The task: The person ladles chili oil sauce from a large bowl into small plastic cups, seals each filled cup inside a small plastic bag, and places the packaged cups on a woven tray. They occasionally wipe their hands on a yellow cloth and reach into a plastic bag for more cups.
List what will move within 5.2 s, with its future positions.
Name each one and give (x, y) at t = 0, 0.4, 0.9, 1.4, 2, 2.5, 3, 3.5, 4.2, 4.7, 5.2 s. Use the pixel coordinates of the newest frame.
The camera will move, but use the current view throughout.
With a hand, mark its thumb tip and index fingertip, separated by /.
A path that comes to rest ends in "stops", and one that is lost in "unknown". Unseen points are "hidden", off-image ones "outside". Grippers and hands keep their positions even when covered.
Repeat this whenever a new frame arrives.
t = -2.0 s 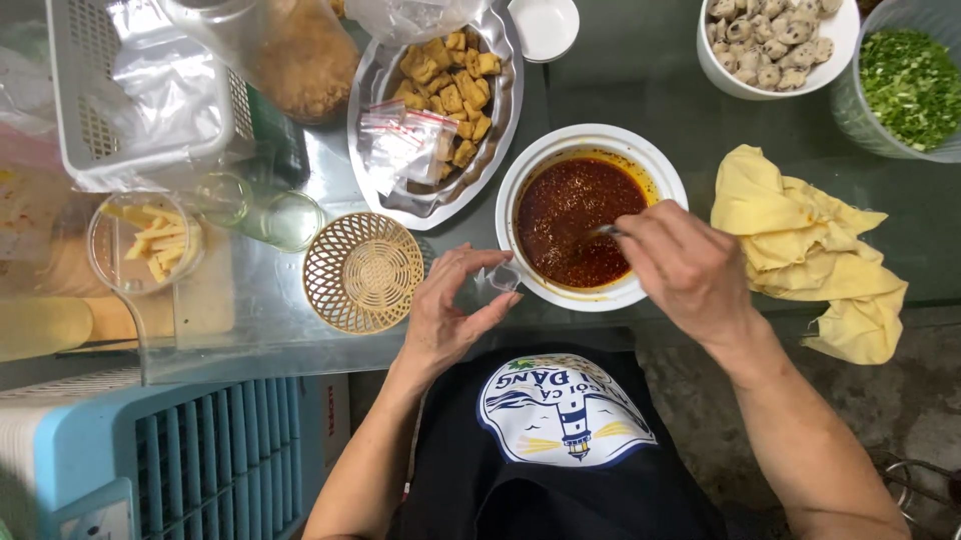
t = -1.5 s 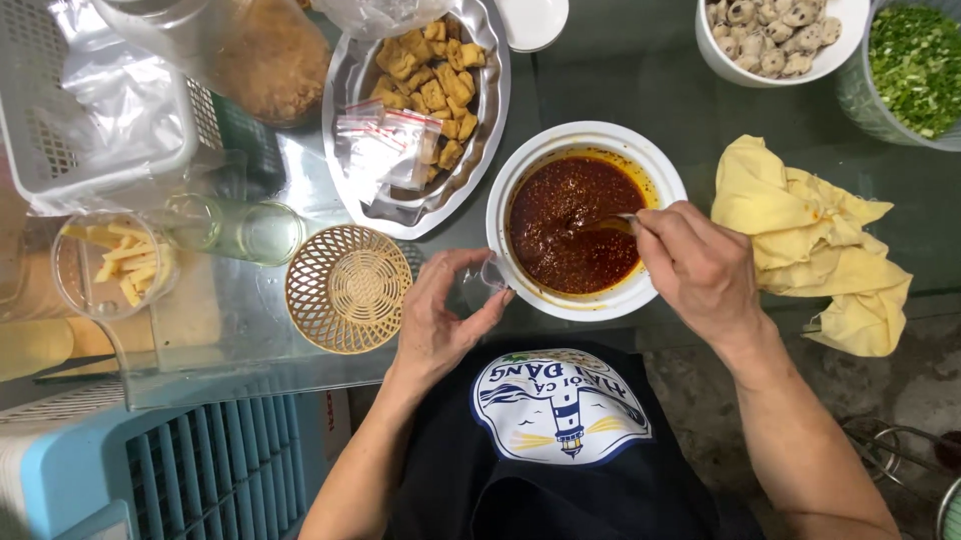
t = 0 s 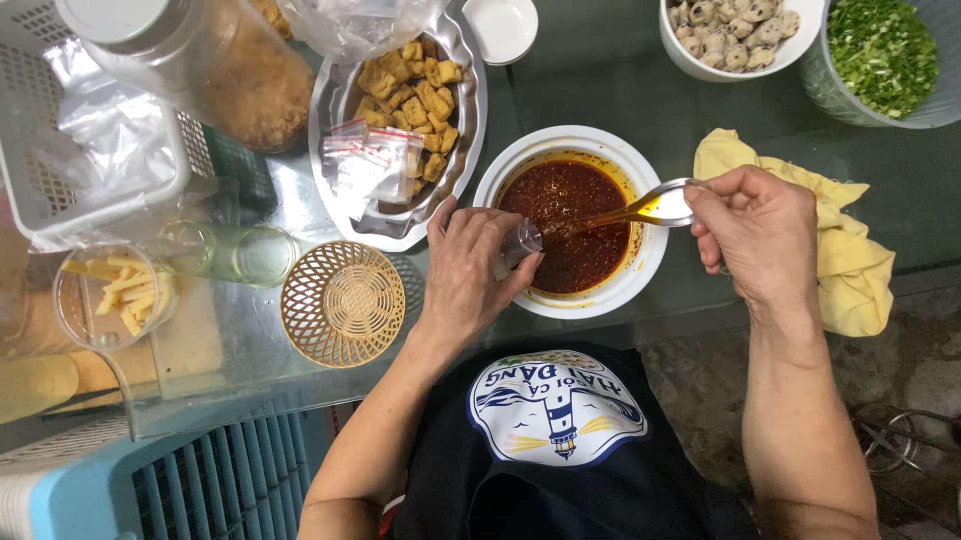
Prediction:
metal spoon: (628, 213) (596, 201) (558, 225) (609, 203) (619, 212) (618, 201) (574, 223) (644, 197) (549, 290) stops
yellow cloth: (833, 240) (833, 240) (833, 240) (833, 240) (833, 240) (833, 240) (833, 240) (833, 240) (833, 240) (816, 209) (852, 253)
small clear zip bag: (520, 243) (519, 241) (508, 244) (459, 245) (498, 238) (520, 230) (514, 235) (504, 239) (515, 222) (668, 185) (733, 202)
left hand: (534, 259)/(518, 218) (535, 259)/(512, 217) (529, 260)/(502, 220) (479, 257)/(450, 226) (514, 254)/(491, 215) (536, 248)/(516, 207) (532, 248)/(507, 209) (521, 254)/(498, 214) (537, 240)/(516, 198) (678, 201)/(692, 155) (734, 239)/(768, 182)
right hand: (688, 189)/(692, 196) (648, 177)/(656, 178) (618, 230)/(620, 212) (657, 181)/(661, 183) (674, 188)/(677, 194) (686, 176)/(689, 180) (624, 225)/(638, 213) (707, 204)/(719, 207) (667, 239)/(678, 224) (788, 195)/(789, 170) (735, 203)/(766, 178)

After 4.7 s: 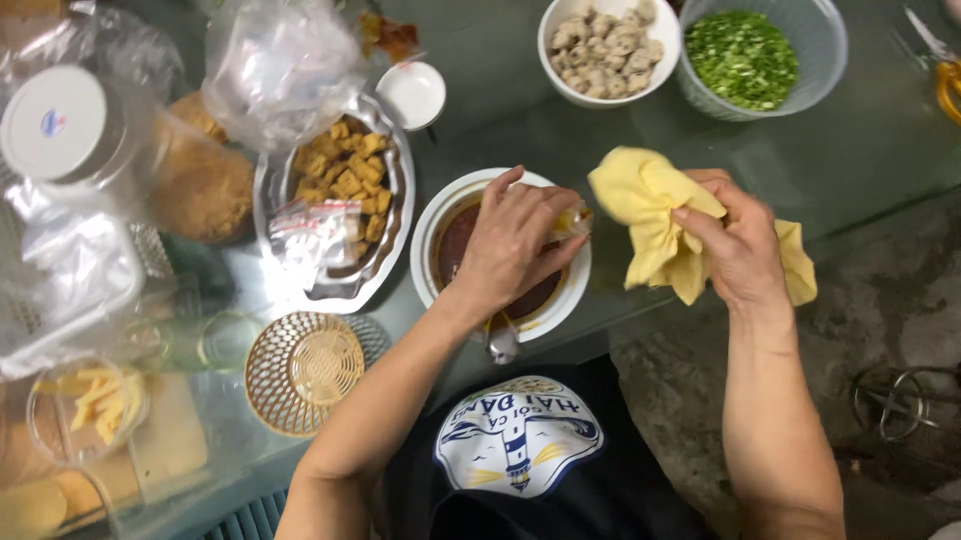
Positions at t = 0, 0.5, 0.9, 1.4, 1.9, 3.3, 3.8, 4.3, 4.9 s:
yellow cloth: (676, 222) (732, 254) (725, 252) (684, 242) (716, 242) stops
small clear zip bag: (571, 224) (630, 228) (614, 224) (588, 202) (586, 249) (288, 343) stops
left hand: (579, 236)/(573, 197) (636, 259)/(645, 207) (620, 233)/(618, 217) (576, 191)/(571, 186) (566, 241)/(566, 233) (265, 352)/(253, 352) (249, 351)/(214, 340) (322, 262)/(303, 219) (290, 240)/(283, 236)
right hand: (676, 213)/(672, 192) (638, 228)/(658, 202) (637, 232)/(648, 202) (675, 215)/(698, 167) (601, 246)/(611, 239) (601, 249)/(610, 251) (643, 239)/(645, 252) (659, 241)/(663, 244) (623, 243)/(623, 249)

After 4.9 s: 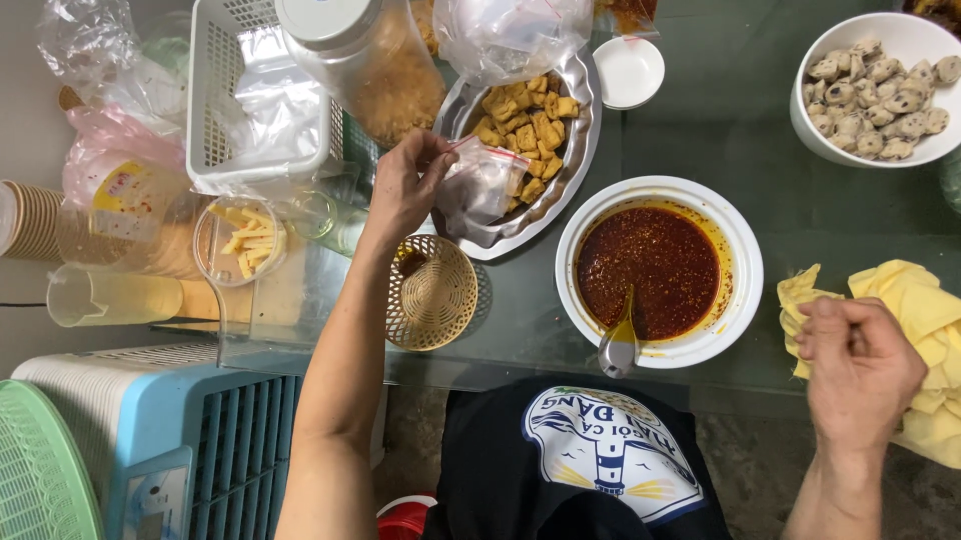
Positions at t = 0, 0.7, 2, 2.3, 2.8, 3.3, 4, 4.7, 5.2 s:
small clear zip bag: (468, 162) (613, 316) (550, 287) (550, 292) (548, 294) (548, 291) (531, 283) (523, 290) (550, 332)
left hand: (451, 159)/(445, 153) (616, 302)/(614, 276) (544, 321)/(544, 306) (558, 336)/(551, 302) (541, 326)/(543, 305) (536, 318)/(538, 305) (539, 318)/(530, 313) (538, 344)/(530, 317) (563, 361)/(565, 305)
right hand: (813, 307)/(808, 313) (628, 319)/(627, 312) (562, 323)/(566, 320) (565, 312)/(564, 314) (561, 317)/(559, 318) (549, 319)/(553, 315) (550, 313)/(554, 296) (559, 297)/(563, 282) (566, 319)/(557, 283)

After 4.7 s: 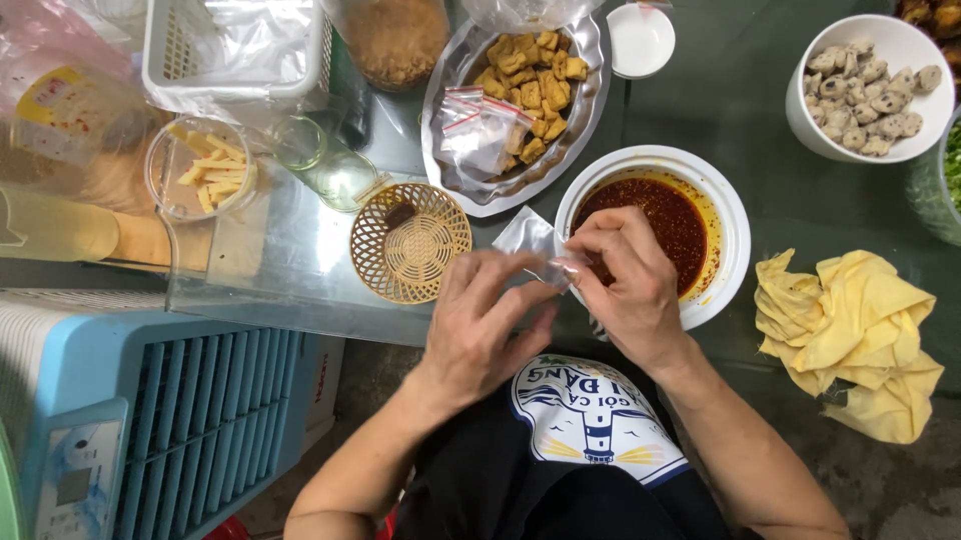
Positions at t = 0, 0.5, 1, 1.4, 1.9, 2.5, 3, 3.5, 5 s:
metal spoon: (599, 328) (599, 328) (599, 328) (624, 310) (658, 279) (686, 275) (677, 269) (715, 257) (678, 260)
small clear zip bag: (535, 247) (557, 294) (542, 281) (535, 268) (545, 278) (551, 279) (573, 274) (606, 261) (551, 244)
left hand: (547, 305)/(546, 275) (567, 325)/(579, 266) (566, 305)/(558, 260) (557, 298)/(547, 252) (565, 307)/(555, 259) (568, 304)/(560, 259) (587, 298)/(584, 252) (616, 282)/(618, 239) (568, 259)/(554, 221)
right hand: (568, 259)/(577, 242) (571, 282)/(571, 242) (579, 309)/(582, 270) (627, 362)/(622, 309) (673, 303)/(686, 287) (740, 273)/(740, 284) (739, 264)/(736, 280) (791, 256)/(790, 272) (733, 256)/(730, 262)

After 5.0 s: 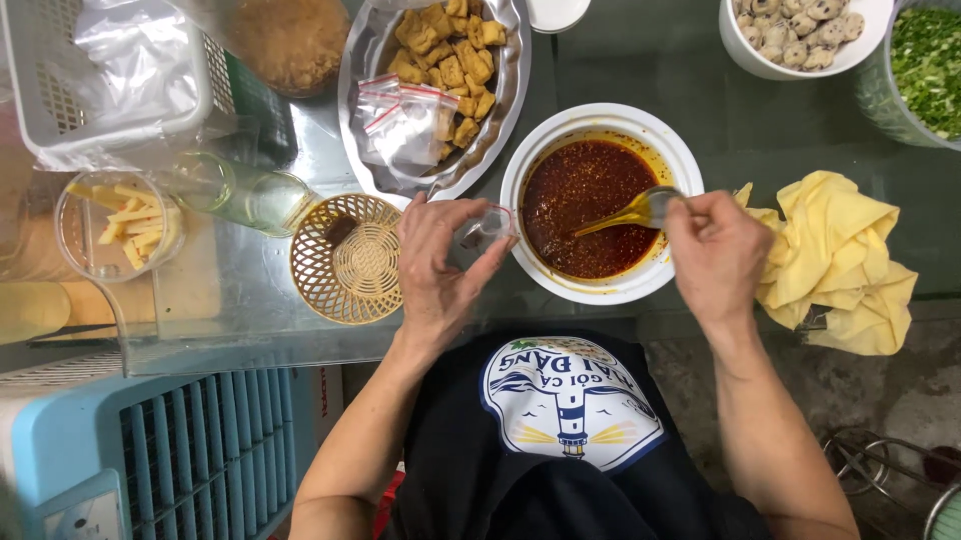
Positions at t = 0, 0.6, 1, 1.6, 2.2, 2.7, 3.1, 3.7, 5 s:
metal spoon: (631, 214) (636, 209) (660, 198) (632, 192) (590, 219) (661, 193) (606, 275) (585, 269) (585, 269)
small clear zip bag: (486, 231) (503, 230) (533, 226) (539, 229) (524, 229) (516, 229) (522, 221) (551, 239) (378, 272)
left hand: (509, 243)/(484, 207) (523, 246)/(501, 206) (547, 245)/(535, 203) (555, 245)/(540, 202) (550, 243)/(525, 202) (544, 246)/(519, 202) (544, 238)/(518, 194) (566, 265)/(544, 208) (373, 275)/(371, 268)
right hand: (682, 201)/(681, 207) (687, 191)/(685, 209) (723, 180)/(728, 201) (691, 169)/(691, 186) (644, 222)/(651, 209) (738, 205)/(746, 217) (622, 302)/(626, 278) (583, 241)/(583, 230) (653, 260)/(658, 255)

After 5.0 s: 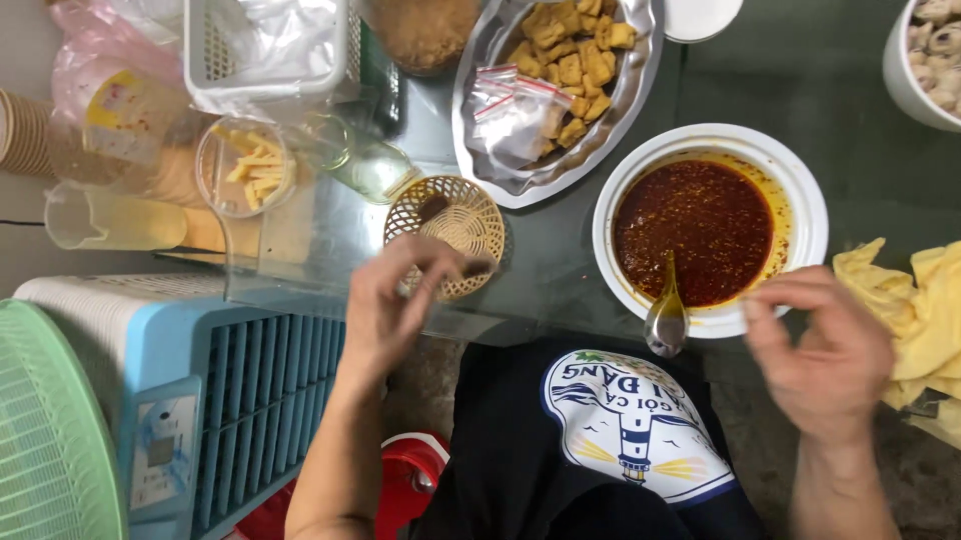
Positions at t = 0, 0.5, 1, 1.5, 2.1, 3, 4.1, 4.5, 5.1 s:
small clear zip bag: (463, 268) (425, 216) (419, 217) (431, 217) (447, 217) stops
small clear zip bag: hidden hidden hidden hidden (495, 87) (626, 311) (625, 261) (618, 264) (654, 302)
left hand: (453, 268)/(452, 261) (428, 207)/(421, 198) (413, 198)/(402, 198) (487, 159)/(460, 132) (500, 113)/(486, 99) (622, 338)/(617, 305) (616, 308)/(617, 296) (613, 310)/(606, 300) (643, 330)/(664, 266)
right hand: (742, 309)/(749, 306) (773, 287)/(780, 287) (775, 285)/(784, 283) (786, 282)/(783, 290) (785, 290)/(786, 292) (643, 330)/(650, 324) (627, 313)/(639, 309) (643, 289)/(658, 285) (661, 297)/(669, 293)

